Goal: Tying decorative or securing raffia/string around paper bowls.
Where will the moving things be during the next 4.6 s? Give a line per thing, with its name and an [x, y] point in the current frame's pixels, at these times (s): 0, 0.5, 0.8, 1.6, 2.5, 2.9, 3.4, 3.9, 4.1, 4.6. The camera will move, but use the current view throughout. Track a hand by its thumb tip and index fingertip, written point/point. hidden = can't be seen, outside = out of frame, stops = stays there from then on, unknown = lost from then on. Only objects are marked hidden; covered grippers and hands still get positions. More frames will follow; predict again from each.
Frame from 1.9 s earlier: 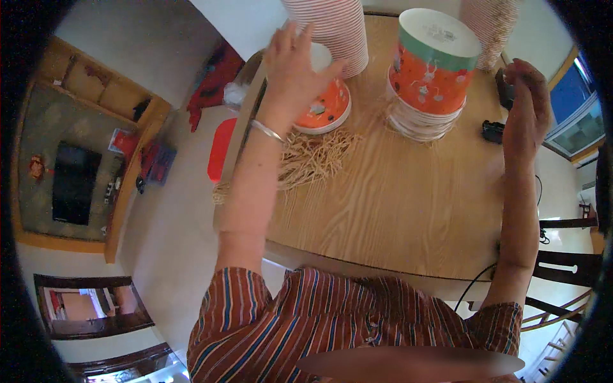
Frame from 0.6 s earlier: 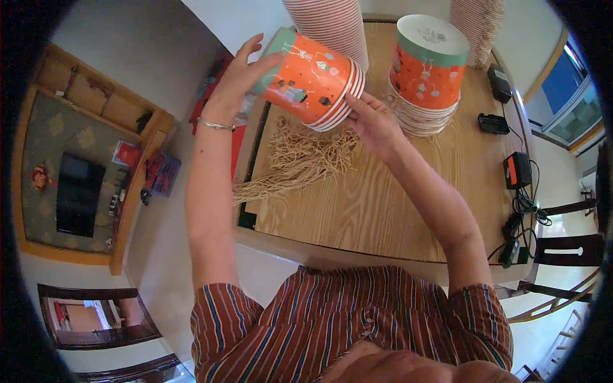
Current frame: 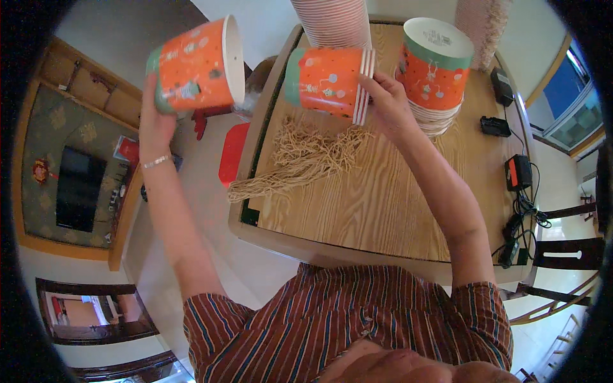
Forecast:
orange paper bowl with green base: [196, 69] [210, 123] [214, 121] [347, 206] [417, 193] [407, 196] stops
short stack of orange paper bowls: [329, 82] [317, 88] [317, 87] [333, 101] stops
single tan raffia string: hidden hidden hidden hidden hidden hidden hidden hidden [268, 178] [239, 153]
left hand: [150, 74]/[165, 64] [161, 139]/[179, 122] [156, 140]/[179, 120] [281, 185]/[320, 171] [275, 191]/[274, 183] [265, 182]/[265, 175] [261, 183]/[260, 172] [266, 180]/[266, 172] [257, 179]/[255, 172] [231, 151]/[233, 147]
right hand: [362, 74]/[353, 73] [353, 67]/[345, 67] [360, 82]/[346, 78] [373, 169]/[363, 140] [424, 148]/[419, 133] [389, 190]/[378, 170] [385, 206]/[373, 188] [374, 216]/[361, 199] [376, 215]/[364, 197] [368, 212]/[360, 198]

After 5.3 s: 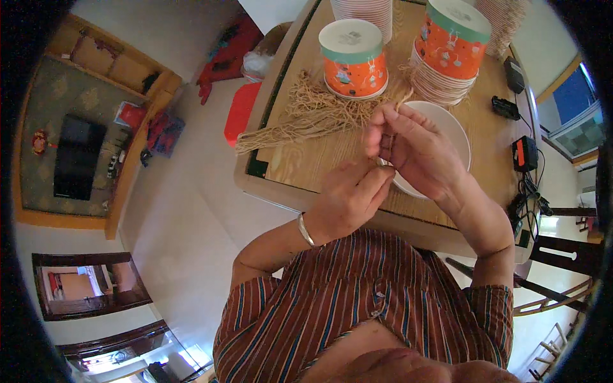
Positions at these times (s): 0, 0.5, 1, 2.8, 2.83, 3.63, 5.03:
single tan raffia string: [393, 129] [395, 153] [391, 153] [399, 143] [399, 142] [398, 148] [393, 142]
left hand: [385, 181]/[390, 172] [369, 159]/[362, 146] [391, 173]/[381, 176] [388, 145]/[390, 139] [388, 144]/[390, 139] [394, 142]/[387, 150] [384, 146]/[386, 140]
right hand: [393, 107]/[374, 118] [380, 146]/[371, 158] [394, 148]/[386, 137] [403, 149]/[407, 143] [404, 149]/[408, 144] [404, 155]/[405, 153] [409, 164]/[404, 145]

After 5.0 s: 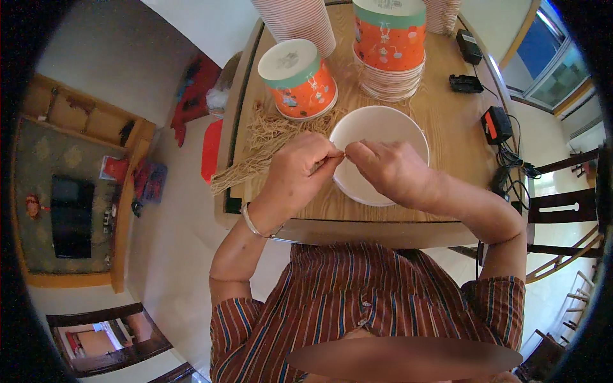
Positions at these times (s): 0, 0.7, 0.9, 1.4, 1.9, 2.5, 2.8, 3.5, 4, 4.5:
single tan raffia string: [344, 153] [351, 153] [357, 149] [345, 152] [347, 148] [346, 146] [345, 146] [340, 149] stops
left hand: [336, 159]/[335, 154] [326, 150]/[324, 145] [322, 140]/[318, 134] [335, 144]/[336, 136] [334, 144]/[340, 135] [333, 145]/[340, 137] [334, 144]/[341, 137] [334, 155]/[339, 145] stops
right hand: [367, 170]/[355, 153] [359, 160]/[362, 152] [361, 150]/[365, 150] [354, 150]/[354, 155] [353, 149]/[351, 153] [352, 148]/[351, 153] [350, 149]/[351, 154] [345, 148]/[344, 154] stops

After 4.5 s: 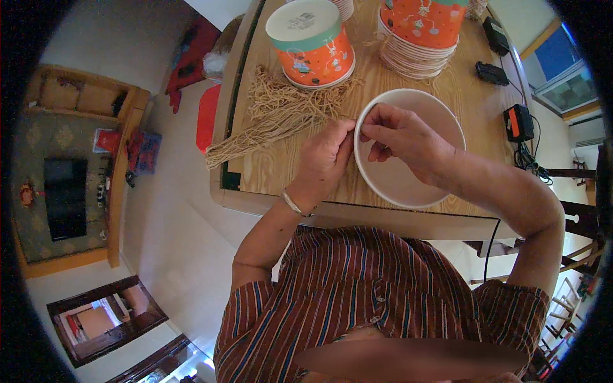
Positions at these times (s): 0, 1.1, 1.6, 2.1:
orange paper bowl with green base: [409, 148] [419, 152] [425, 146] [433, 150]
single tan raffia string: [358, 129] [380, 117] [385, 119] [388, 137]
left hand: [349, 136]/[357, 124] [377, 109]/[382, 103] [385, 115]/[391, 104] [375, 164]/[387, 157]
right hand: [364, 128]/[363, 134] [384, 150]/[370, 131] [388, 135]/[391, 125] [387, 136]/[399, 155]

